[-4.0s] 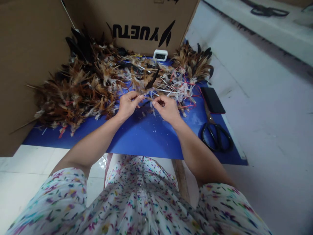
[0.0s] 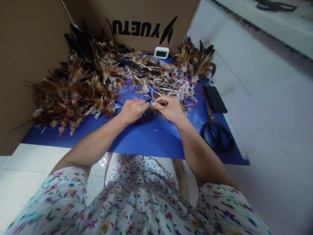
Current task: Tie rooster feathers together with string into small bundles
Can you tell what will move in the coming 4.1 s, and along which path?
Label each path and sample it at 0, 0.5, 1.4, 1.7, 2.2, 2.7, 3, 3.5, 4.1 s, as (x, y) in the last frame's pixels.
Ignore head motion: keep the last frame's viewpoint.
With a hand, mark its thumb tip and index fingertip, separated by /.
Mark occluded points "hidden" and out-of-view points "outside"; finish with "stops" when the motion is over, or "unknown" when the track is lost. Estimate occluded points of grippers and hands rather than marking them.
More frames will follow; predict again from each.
bundle of brown feathers with one black plume: (156, 106) (156, 106) (157, 107) (157, 107) (157, 108) (158, 109) (159, 106) (156, 88) (165, 97)
left hand: (146, 105)/(145, 108) (145, 105)/(145, 108) (146, 108)/(145, 111) (146, 108)/(145, 112) (147, 107)/(146, 110) (148, 106)/(146, 108) (147, 103)/(147, 105) (153, 99)/(147, 107) (158, 110)/(150, 115)
right hand: (152, 103)/(152, 105) (152, 104)/(152, 106) (153, 107)/(152, 109) (153, 107)/(152, 109) (149, 103)/(152, 107) (151, 99)/(154, 104) (157, 94)/(160, 101) (152, 102)/(154, 100) (151, 106)/(152, 109)

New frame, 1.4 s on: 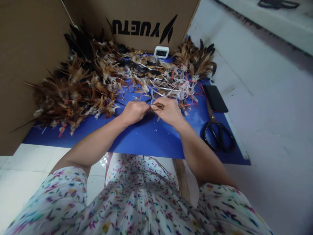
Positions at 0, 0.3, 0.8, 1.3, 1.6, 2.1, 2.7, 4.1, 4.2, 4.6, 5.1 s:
bundle of brown feathers with one black plume: (157, 106) (157, 107) (157, 107) (158, 109) (159, 106) (155, 88) (165, 96) (169, 97) stops
left hand: (146, 108)/(145, 111) (146, 108)/(145, 112) (147, 107)/(146, 110) (148, 105)/(146, 108) (147, 103)/(147, 105) (153, 99)/(147, 107) (157, 110)/(150, 115) (155, 107)/(154, 111) (155, 107)/(153, 111) stops
right hand: (153, 107)/(152, 109) (153, 106)/(152, 109) (149, 103)/(152, 106) (151, 99)/(154, 103) (157, 94)/(159, 101) (152, 101)/(154, 99) (150, 106)/(152, 108) (152, 101)/(155, 109) (151, 102)/(155, 110) (152, 101)/(155, 108) (150, 102)/(155, 104)

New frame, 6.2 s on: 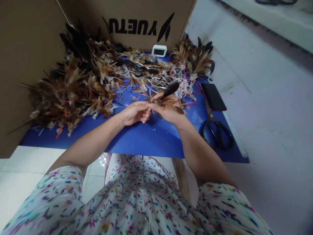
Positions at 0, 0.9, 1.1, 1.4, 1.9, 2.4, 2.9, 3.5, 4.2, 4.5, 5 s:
bundle of brown feathers with one black plume: (165, 97) (164, 92) (161, 89) (156, 88) (141, 76) (137, 75) (136, 76) (144, 82) (146, 83) (145, 83) (148, 87)
short white string: hidden hidden hidden hidden (151, 103) (151, 103) (150, 102) (139, 89) (137, 92) (139, 95) (139, 92)
left hand: (153, 105)/(148, 110) (150, 98)/(145, 104) (149, 96)/(144, 103) (149, 97)/(142, 102) (138, 88)/(135, 95) (134, 87)/(132, 93) (133, 87)/(131, 93) (137, 87)/(136, 97) (138, 89)/(138, 98) (138, 89)/(138, 97) (140, 91)/(138, 101)
right hand: (145, 103)/(151, 102) (158, 92)/(160, 94) (170, 83)/(169, 88) (168, 83)/(169, 89) (164, 98)/(163, 96) (152, 110)/(153, 111) (150, 102)/(152, 103) (146, 99)/(149, 100) (147, 102)/(149, 103) (146, 101)/(142, 98) (144, 100)/(140, 100)

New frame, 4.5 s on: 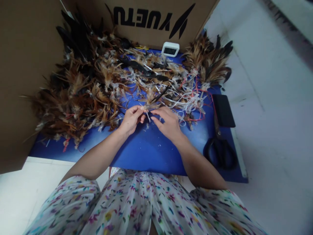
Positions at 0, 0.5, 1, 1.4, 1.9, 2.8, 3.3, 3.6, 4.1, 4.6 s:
bundle of brown feathers with one black plume: (155, 99) (157, 103) (159, 109) (157, 116) (159, 117) (159, 118) stops
short white string: (148, 116) (148, 113) (148, 113) (151, 114) (153, 117) (152, 120) (153, 120) (152, 119) (152, 118) (152, 123)
left hand: (147, 106)/(146, 112) (149, 108)/(146, 114) (150, 110)/(146, 118) (151, 114)/(151, 119) (153, 112)/(151, 115) (154, 116)/(150, 115) (154, 115)/(150, 116) (155, 116)/(149, 115) (155, 118)/(148, 115) (157, 123)/(150, 121)
right hand: (154, 116)/(150, 114) (153, 117)/(148, 116) (150, 117)/(146, 116) (154, 114)/(153, 116) (155, 115)/(155, 116) (153, 117)/(155, 119) (153, 117)/(155, 118) (154, 116)/(154, 117) (153, 118)/(154, 119) (150, 124)/(155, 120)

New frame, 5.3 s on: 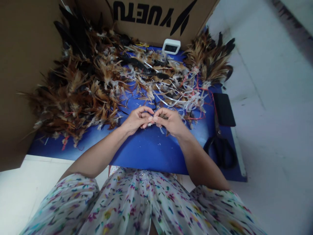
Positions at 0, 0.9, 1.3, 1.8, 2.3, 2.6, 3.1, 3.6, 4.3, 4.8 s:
right hand: (151, 118)/(155, 119) (152, 115)/(154, 117) (152, 116)/(153, 119) (153, 117)/(153, 118) (154, 117)/(154, 118) (154, 117)/(153, 118) (153, 116)/(153, 117) (153, 116)/(151, 114) (152, 115)/(154, 117) (152, 116)/(155, 118)

